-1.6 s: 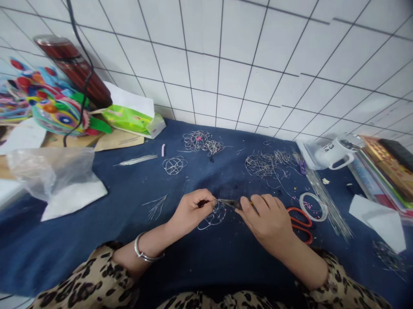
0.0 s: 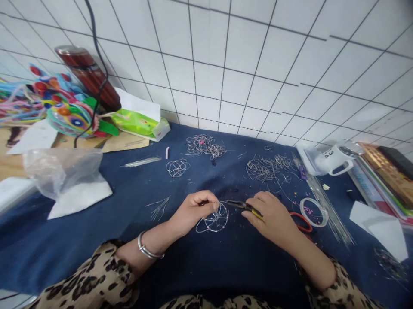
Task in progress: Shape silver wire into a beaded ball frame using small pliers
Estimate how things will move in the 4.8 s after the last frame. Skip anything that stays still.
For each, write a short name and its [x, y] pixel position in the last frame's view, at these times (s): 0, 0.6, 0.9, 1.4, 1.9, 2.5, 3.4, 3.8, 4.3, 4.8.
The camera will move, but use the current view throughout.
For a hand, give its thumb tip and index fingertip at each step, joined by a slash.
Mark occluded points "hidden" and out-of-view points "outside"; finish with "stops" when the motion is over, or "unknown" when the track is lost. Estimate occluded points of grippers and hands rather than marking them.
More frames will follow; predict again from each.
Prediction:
left hand: [219, 204]/[217, 208] [220, 207]/[219, 212] [220, 208]/[220, 212] [219, 208]/[219, 212] [219, 209]/[217, 212] [220, 212]/[217, 216] [222, 208]/[226, 210] [221, 207]/[226, 210] [222, 207]/[226, 210] [220, 209]/[221, 213]
right hand: [246, 212]/[247, 207] [245, 213]/[247, 208] [244, 215]/[245, 211] [244, 219]/[243, 214] [244, 217]/[243, 210] [240, 216]/[240, 218] stops

